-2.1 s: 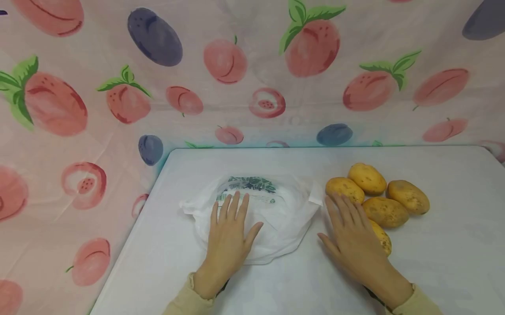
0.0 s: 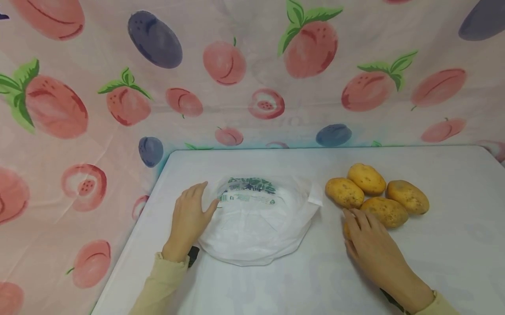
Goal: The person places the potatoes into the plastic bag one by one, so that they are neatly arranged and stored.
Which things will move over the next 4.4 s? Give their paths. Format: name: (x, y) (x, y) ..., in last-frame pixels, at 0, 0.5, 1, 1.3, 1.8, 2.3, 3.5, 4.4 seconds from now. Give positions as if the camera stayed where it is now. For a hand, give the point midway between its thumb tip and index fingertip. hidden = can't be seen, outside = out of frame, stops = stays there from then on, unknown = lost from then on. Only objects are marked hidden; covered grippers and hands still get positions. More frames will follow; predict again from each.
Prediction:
yellow potato: (361, 234) (361, 233) (361, 233) (357, 233) (353, 231) (349, 228) (340, 201) (320, 192)
right hand: (346, 227) (346, 231) (346, 232) (344, 230) (339, 226) (334, 221) (326, 197) (304, 188)

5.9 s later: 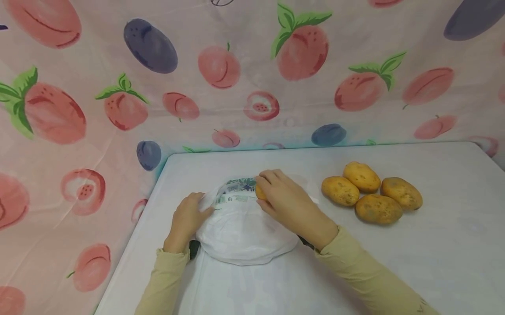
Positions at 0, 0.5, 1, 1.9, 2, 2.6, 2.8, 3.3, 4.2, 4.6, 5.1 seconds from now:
yellow potato: (271, 192) (261, 190) (253, 190) (242, 192) (242, 192) (239, 194) (237, 194) (233, 195) stops
right hand: (258, 192) (250, 192) (243, 192) (237, 198) (236, 198) (234, 200) (231, 200) (224, 196) (223, 194) (223, 195) (227, 196)

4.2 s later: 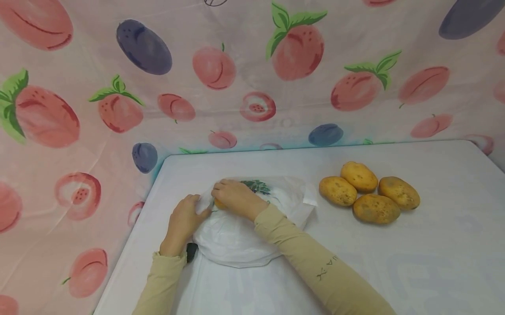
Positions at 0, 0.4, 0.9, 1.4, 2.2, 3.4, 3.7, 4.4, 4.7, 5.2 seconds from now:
right hand: (220, 196) (220, 196) (224, 197) (234, 198) (253, 201) (285, 202) (294, 200) (311, 195) (316, 196) (326, 191)

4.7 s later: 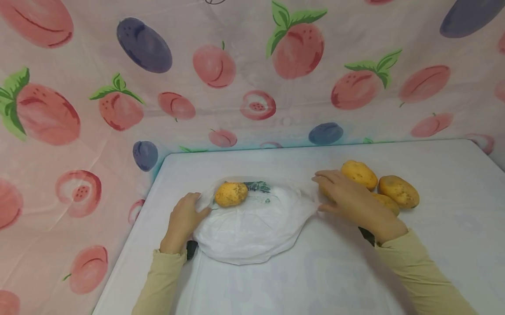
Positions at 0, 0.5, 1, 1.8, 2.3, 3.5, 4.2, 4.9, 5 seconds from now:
yellow potato: (337, 190) (337, 190) (337, 189) (337, 188) (334, 184) (314, 170) (294, 170) (273, 184) (273, 184)
right hand: (316, 194) (326, 190) (330, 189) (330, 188) (328, 182) (312, 169) (290, 171) (269, 187) (269, 187)

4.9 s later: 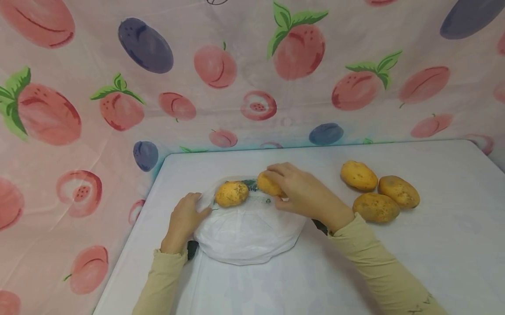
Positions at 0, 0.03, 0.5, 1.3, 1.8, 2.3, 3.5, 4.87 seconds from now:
yellow potato: (275, 184) (274, 185) (269, 193) (265, 196) (264, 195) (261, 193) stops
right hand: (270, 187) (270, 187) (267, 194) (262, 199) (260, 196) (258, 193) (261, 193) (307, 190)

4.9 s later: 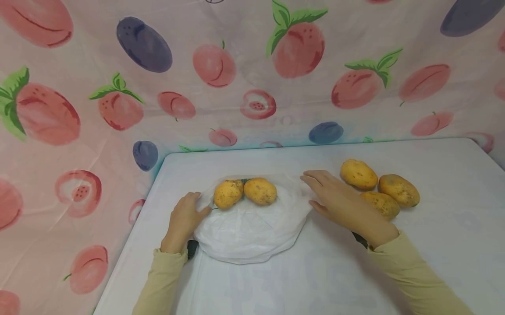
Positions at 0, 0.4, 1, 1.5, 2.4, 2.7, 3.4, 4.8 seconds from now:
brownish speckled potato: (376, 206) (376, 206) (376, 206) (376, 206) (375, 205) (374, 205) (366, 198) (337, 177)
right hand: (307, 190) (317, 192) (336, 199) (347, 205) (358, 207) (358, 207) (348, 199) (320, 178)

